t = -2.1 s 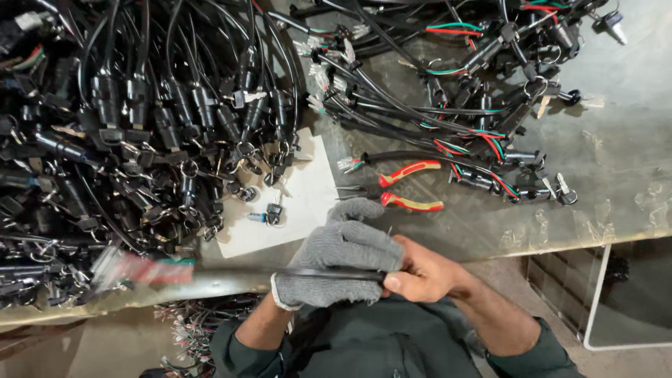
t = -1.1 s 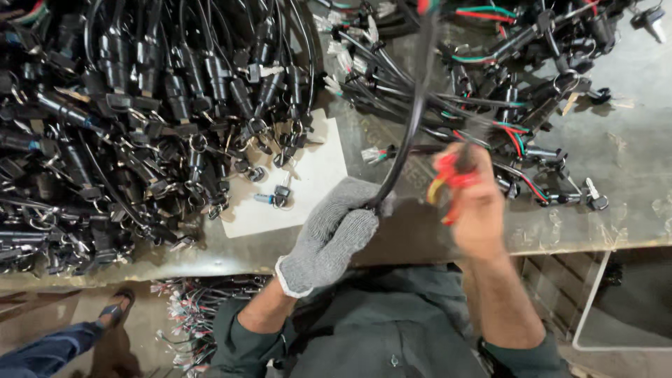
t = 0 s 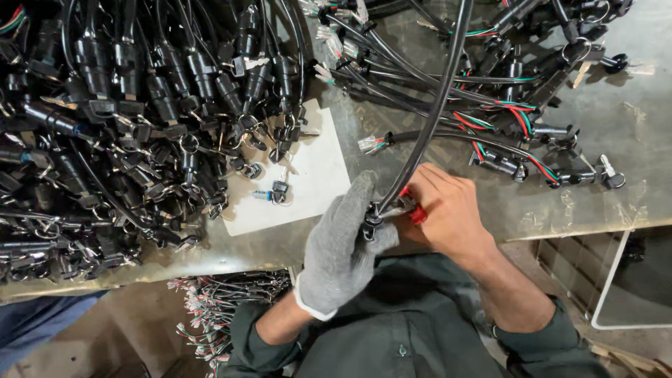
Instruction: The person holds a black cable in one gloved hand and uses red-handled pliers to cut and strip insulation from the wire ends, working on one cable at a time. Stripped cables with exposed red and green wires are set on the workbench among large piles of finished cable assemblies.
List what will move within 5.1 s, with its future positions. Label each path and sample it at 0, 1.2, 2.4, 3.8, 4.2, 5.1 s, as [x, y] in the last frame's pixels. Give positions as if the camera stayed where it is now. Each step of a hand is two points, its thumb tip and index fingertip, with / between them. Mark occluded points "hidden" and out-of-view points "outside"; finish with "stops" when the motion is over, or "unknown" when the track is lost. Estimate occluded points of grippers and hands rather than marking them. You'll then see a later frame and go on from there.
red and yellow handled pliers: [410, 206] [399, 196] [402, 170] stops
black cable with key switch: [425, 136] [412, 164] hidden hidden hidden hidden
black cable with key switch: hidden hidden [384, 221] [393, 184] [308, 203] [394, 112]
left hand: [385, 230]/[363, 177] [355, 226]/[353, 168] [406, 218]/[418, 200] [374, 220]/[397, 232] [385, 215]/[371, 185] [411, 226]/[393, 167]
right hand: [397, 213]/[404, 190] [383, 202]/[398, 177] [422, 244]/[404, 246] [472, 171]/[461, 155] [399, 205]/[394, 176] [419, 198]/[405, 182]

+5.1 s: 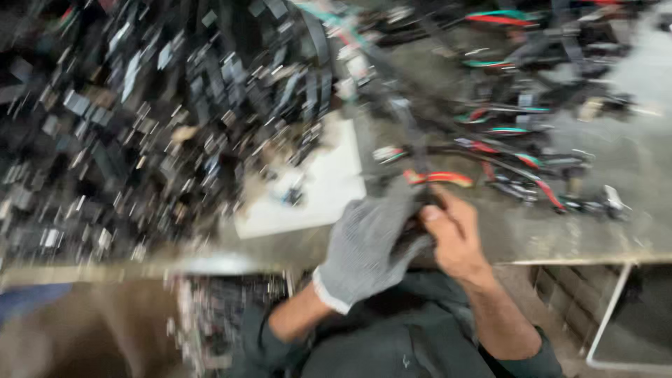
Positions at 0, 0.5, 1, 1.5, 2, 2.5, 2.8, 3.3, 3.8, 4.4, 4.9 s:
red and yellow handled pliers: [418, 183] [418, 183] [418, 183] [410, 182] [423, 208] [423, 212] [419, 219] [413, 224] [425, 228] [415, 188] [415, 188]
black cable with key switch: [410, 131] [392, 155] [389, 156] [376, 117] [450, 187] [434, 155] [430, 152] [437, 154] [463, 212] [318, 142] [168, 69]
black cable with key switch: hidden hidden hidden hidden hidden hidden hidden hidden hidden [494, 115] [596, 185]
left hand: [421, 240]/[408, 182] [426, 244]/[442, 198] [420, 236]/[428, 219] [366, 198]/[377, 189] [376, 235]/[387, 205] [399, 250]/[385, 185] [379, 241]/[374, 193] [378, 233]/[381, 179] [398, 268]/[403, 204] [260, 156]/[195, 105] [466, 235]/[471, 205]
right hand: [427, 214]/[414, 199] [424, 226]/[406, 210] [426, 234]/[412, 205] [401, 199]/[428, 169] [413, 218]/[413, 197] [410, 225]/[415, 199] [405, 228]/[418, 211] [395, 230]/[412, 212] [399, 236]/[407, 215] [475, 141]/[494, 129] [583, 212]/[538, 219]

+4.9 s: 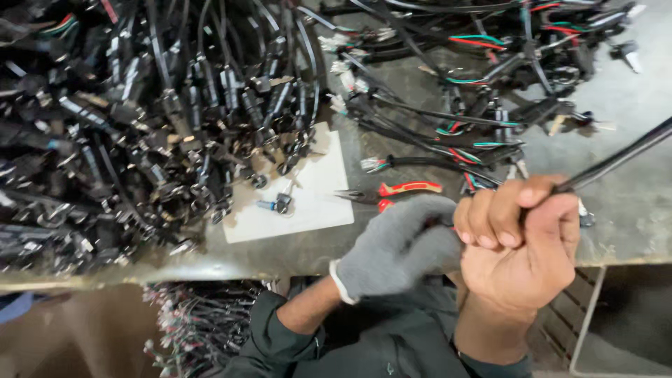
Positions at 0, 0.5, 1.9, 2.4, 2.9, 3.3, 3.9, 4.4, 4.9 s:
red and yellow handled pliers: [388, 195] [388, 195] [388, 195] [388, 195] [388, 195] [388, 195] [388, 195] [389, 202] [402, 226]
black cable with key switch: [556, 191] [364, 228] [329, 211] [321, 215] [328, 191] [323, 196] [362, 149] [385, 151] [451, 201]
left hand: [443, 237]/[448, 210] [313, 207]/[355, 206] [383, 226]/[383, 201] [384, 238]/[380, 186] [392, 234]/[387, 195] [396, 248]/[404, 211] [391, 228]/[401, 214] [354, 216]/[361, 195] [352, 254]/[350, 215]
right hand: [546, 216]/[507, 222] [380, 254]/[392, 255] [395, 230]/[400, 192] [398, 234]/[396, 207] [398, 229]/[391, 215] [388, 234]/[370, 217] [385, 237]/[384, 217] [378, 220]/[398, 187] [397, 233]/[397, 209]

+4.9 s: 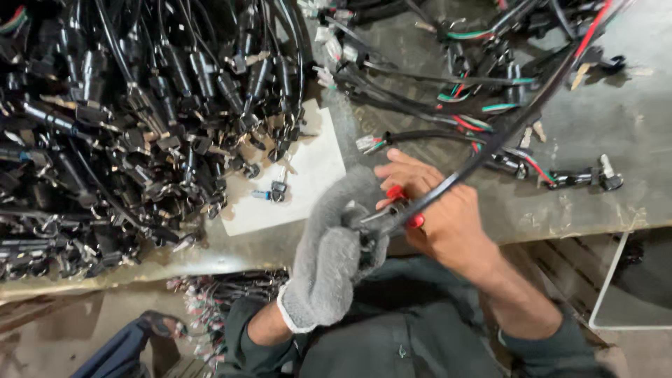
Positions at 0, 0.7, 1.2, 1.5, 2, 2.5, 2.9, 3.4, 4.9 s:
red and yellow handled pliers: [403, 208] [402, 210] [412, 214] [407, 211] [418, 218] [403, 178] stops
black cable with key switch: [457, 176] [415, 150] [445, 138] [428, 137] [462, 179] hidden hidden hidden hidden
black cable with key switch: hidden hidden hidden hidden hidden hidden outside [386, 224] [386, 190]
left hand: [351, 242]/[347, 200] [382, 241]/[363, 182] [366, 228]/[367, 188] [378, 239]/[363, 179] [378, 257]/[392, 195] [240, 178]/[171, 128] [390, 243]/[384, 196] [399, 231]/[391, 192] [389, 250]/[394, 189]
right hand: [400, 214]/[398, 190] [392, 215]/[390, 191] [402, 224]/[416, 205] [388, 220]/[410, 201] [393, 226]/[399, 202] [446, 118]/[476, 84] [612, 50]/[592, 49] [413, 266]/[382, 259] [520, 139]/[471, 129]

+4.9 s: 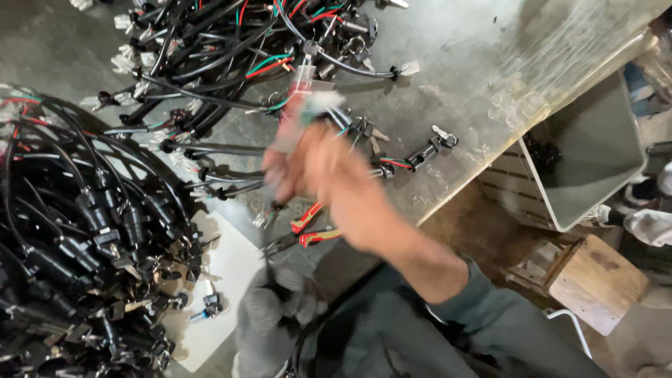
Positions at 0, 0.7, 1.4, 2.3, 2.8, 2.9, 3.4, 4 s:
red and yellow handled pliers: [304, 232] [304, 232] [304, 232] [304, 232] [308, 231] [317, 209] [317, 237] [313, 234]
black cable with key switch: [270, 262] [233, 305] [204, 274] [223, 236] [229, 214] [236, 200] [310, 190] [271, 200]
left hand: [319, 302]/[293, 248] [271, 277]/[230, 240] [282, 275]/[252, 243] [294, 265]/[298, 250] [249, 266]/[257, 247] [257, 269]/[262, 245] [268, 280]/[277, 267] [300, 273]/[249, 244]
right hand: [319, 179]/[292, 186] [297, 280]/[278, 256] [299, 273]/[302, 269] [302, 267]/[294, 242] [305, 250]/[306, 212] [315, 228]/[311, 201] [306, 238]/[308, 221] [313, 238]/[305, 223]

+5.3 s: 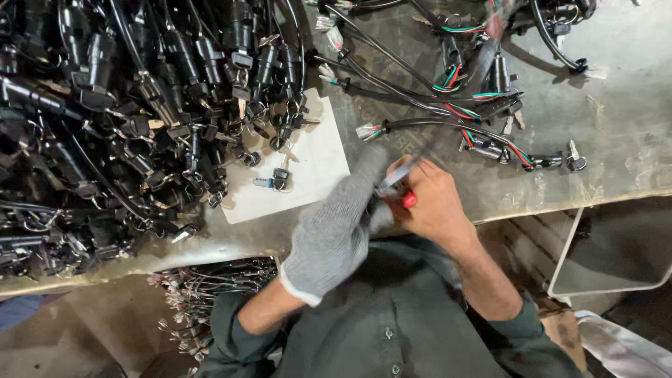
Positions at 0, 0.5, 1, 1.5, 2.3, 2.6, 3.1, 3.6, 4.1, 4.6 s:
red and yellow handled pliers: [402, 193] [396, 163] [396, 163] [396, 163] [396, 163] [396, 163] [396, 163] [396, 163] [396, 163] hidden
bunch of black cables with key switches: [446, 110] [446, 110] [451, 94] outside outside [450, 63] [482, 55] stops
black cable with key switch: hidden hidden hidden hidden hidden hidden outside [504, 24] [379, 143] [375, 91]
left hand: [381, 215]/[371, 158] [206, 37]/outside [353, 191]/[338, 153] [354, 190]/[339, 149] [403, 181]/[410, 139] [400, 181]/[418, 132] [414, 175]/[425, 128] [439, 114]/[428, 83] [417, 168]/[416, 156] [386, 75]/[404, 67]
right hand: [393, 197]/[402, 179] [402, 144]/[425, 85] [424, 112]/[434, 91] outside outside [379, 89]/[421, 31] outside [514, 65]/[512, 27] [418, 137]/[389, 145] [405, 143]/[410, 126]

